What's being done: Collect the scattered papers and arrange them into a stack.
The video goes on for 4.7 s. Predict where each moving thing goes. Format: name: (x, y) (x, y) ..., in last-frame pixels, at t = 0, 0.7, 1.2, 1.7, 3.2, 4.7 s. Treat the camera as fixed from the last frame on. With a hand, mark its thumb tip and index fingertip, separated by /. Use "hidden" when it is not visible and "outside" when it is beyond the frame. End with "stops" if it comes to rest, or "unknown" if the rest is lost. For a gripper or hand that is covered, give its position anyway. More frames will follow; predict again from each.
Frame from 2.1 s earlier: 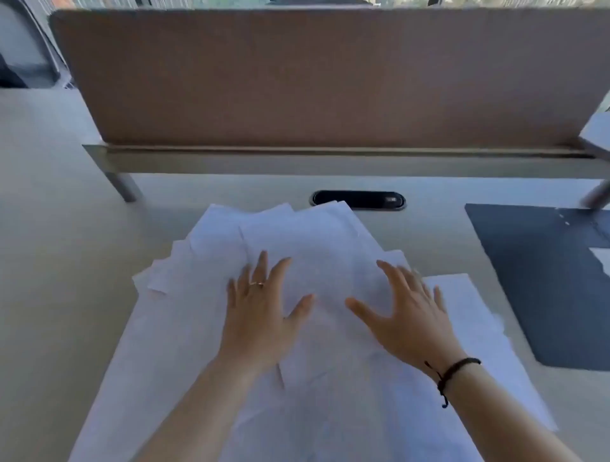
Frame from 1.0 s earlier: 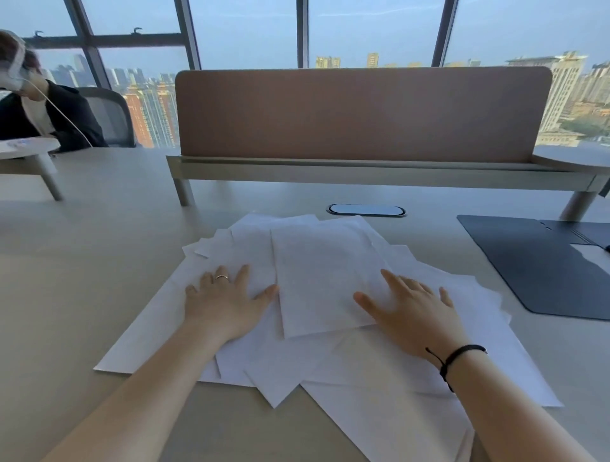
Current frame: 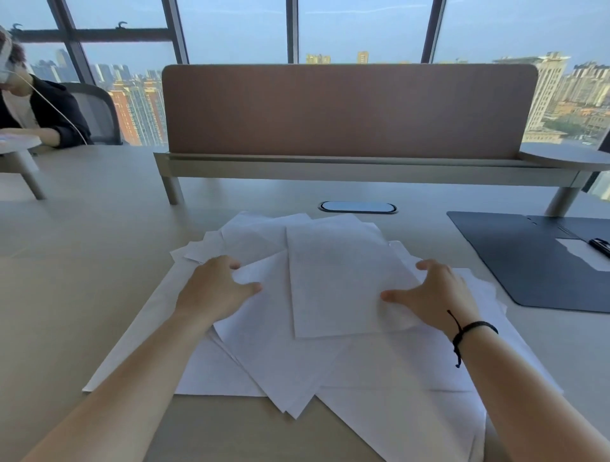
stack of white paper sheets: (329, 291) (310, 286) (300, 289) (322, 294) (322, 293) (328, 302)
left hand: (265, 283)/(238, 269) (266, 278)/(244, 294) (238, 279)/(230, 280) (269, 288)/(265, 295) (251, 265)/(243, 282) (261, 289)/(268, 285)
right hand: (381, 295)/(418, 266) (363, 286)/(378, 268) (375, 299)/(407, 272) (352, 297)/(375, 251) (418, 265)/(435, 260) (425, 271)/(412, 278)

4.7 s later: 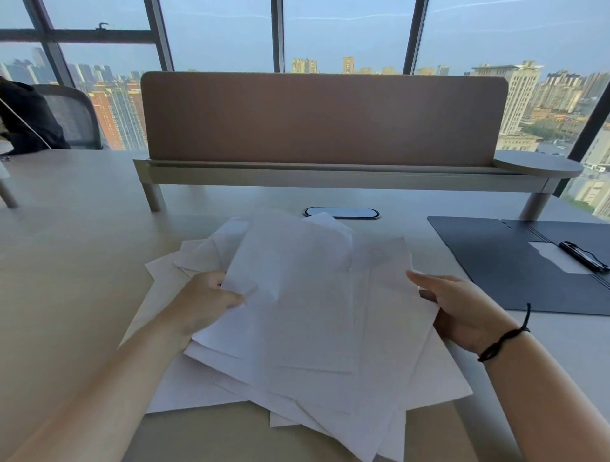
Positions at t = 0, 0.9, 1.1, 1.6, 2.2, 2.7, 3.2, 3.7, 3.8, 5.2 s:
stack of white paper sheets: (310, 310) (312, 289) (314, 289) (313, 313) (306, 328) (309, 330) (320, 329) (315, 326) (310, 321) (320, 339)
left hand: (243, 298)/(250, 294) (232, 270)/(233, 283) (237, 273)/(240, 280) (257, 292)/(222, 260) (232, 303)/(228, 258) (273, 283)/(251, 243) (220, 266)/(207, 255) (212, 250)/(204, 241) (199, 247)/(191, 241) (261, 282)/(259, 277)
right hand: (404, 277)/(392, 284) (406, 289)/(399, 282) (402, 290)/(390, 284) (380, 305)/(365, 301) (399, 296)/(385, 298) (359, 322)/(346, 311) (391, 336)/(366, 320) (380, 343)/(355, 328) (381, 333)/(358, 320) (380, 267)/(357, 280)

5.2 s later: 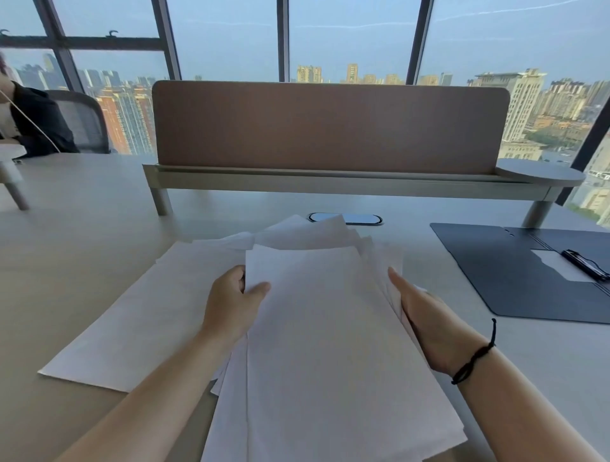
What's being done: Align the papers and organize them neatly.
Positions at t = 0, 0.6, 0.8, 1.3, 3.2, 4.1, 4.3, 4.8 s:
stack of white paper sheets: (324, 343) (349, 278) (353, 258) (348, 241) (332, 314) (328, 328) (325, 329) (336, 254)
left hand: (266, 286)/(265, 282) (294, 256)/(300, 267) (283, 237)/(291, 230) (257, 216)/(289, 255) (226, 263)/(226, 252) (271, 240)/(221, 210) (269, 268)/(241, 263) (274, 209)/(268, 185)
right hand: (383, 273)/(360, 285) (404, 263)/(399, 259) (415, 248)/(409, 242) (418, 245)/(408, 232) (398, 309)/(388, 301) (383, 303)/(371, 302) (391, 291)/(375, 300) (393, 253)/(389, 242)

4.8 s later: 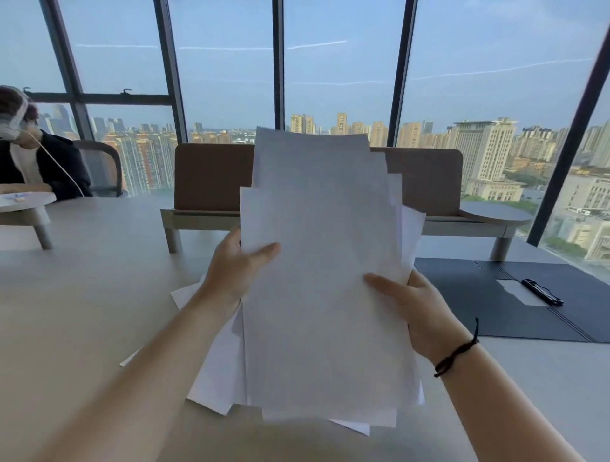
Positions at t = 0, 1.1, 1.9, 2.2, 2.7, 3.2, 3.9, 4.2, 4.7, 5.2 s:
stack of white paper sheets: (326, 281) (328, 292) (330, 270) (326, 278) (328, 259) (323, 263) (237, 255) (270, 259) (273, 279) (280, 328)
loose white paper sheets: (221, 357) (221, 357) (221, 357) (221, 357) (221, 357) (221, 357) (290, 337) (295, 345) (302, 356) (340, 366)
left hand: (279, 247)/(275, 229) (289, 250)/(290, 238) (282, 238)/(289, 241) (296, 269)/(300, 263) (293, 271)/(298, 265) (286, 288)/(294, 290) (232, 286)/(237, 288) (265, 288)/(274, 287) (243, 293)/(245, 296) (256, 319)/(251, 313)
right hand: (369, 279)/(365, 271) (371, 236)/(371, 224) (388, 234)/(370, 234) (365, 261)/(358, 261) (356, 279)/(352, 277) (346, 307)/(341, 312) (318, 335)/(339, 300) (314, 339)/(337, 305) (320, 333)/(343, 322) (337, 327)/(339, 310)

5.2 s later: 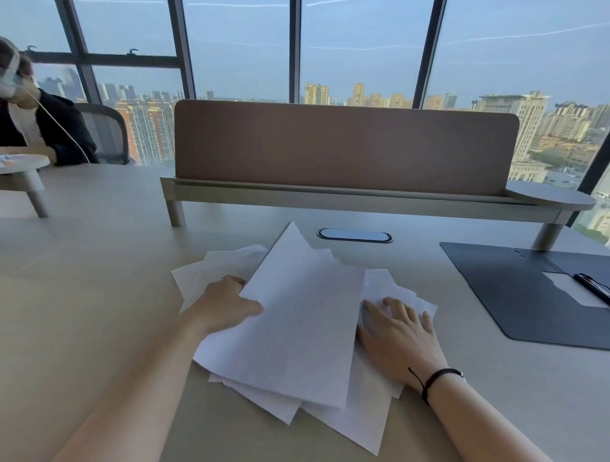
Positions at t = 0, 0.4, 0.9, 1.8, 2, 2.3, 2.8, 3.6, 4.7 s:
stack of white paper sheets: (291, 319) (299, 327) (279, 319) (304, 308) (306, 309) (307, 291) (323, 313) (269, 265) (246, 248)
loose white paper sheets: (362, 371) (372, 373) (361, 346) (380, 394) (378, 400) (380, 393) (416, 401) (345, 359) (316, 351)
left hand: (263, 308)/(259, 299) (266, 321)/(246, 317) (245, 302)/(238, 307) (266, 293)/(274, 284) (268, 291)/(276, 287) (256, 278)/(264, 275) (277, 297)/(273, 274) (243, 274)/(245, 270) (228, 272)/(231, 275)
right hand: (359, 322)/(360, 301) (362, 327)/(362, 304) (362, 308)/(389, 291) (399, 293)/(398, 298) (377, 330)/(364, 319) (391, 311)/(379, 295) (382, 316)/(369, 290) (384, 323)/(383, 289) (327, 396)/(360, 310)

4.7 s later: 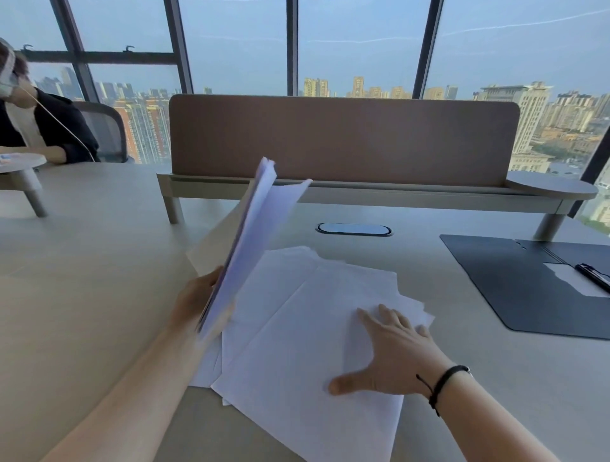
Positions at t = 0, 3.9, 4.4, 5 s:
stack of white paper sheets: (243, 243) (254, 248) (269, 253) (259, 252)
loose white paper sheets: (310, 343) (322, 338) (308, 348) (318, 349)
right hand: (326, 389)/(359, 303) (425, 271)/(420, 258) (357, 299)/(366, 308) (382, 310)/(399, 316)

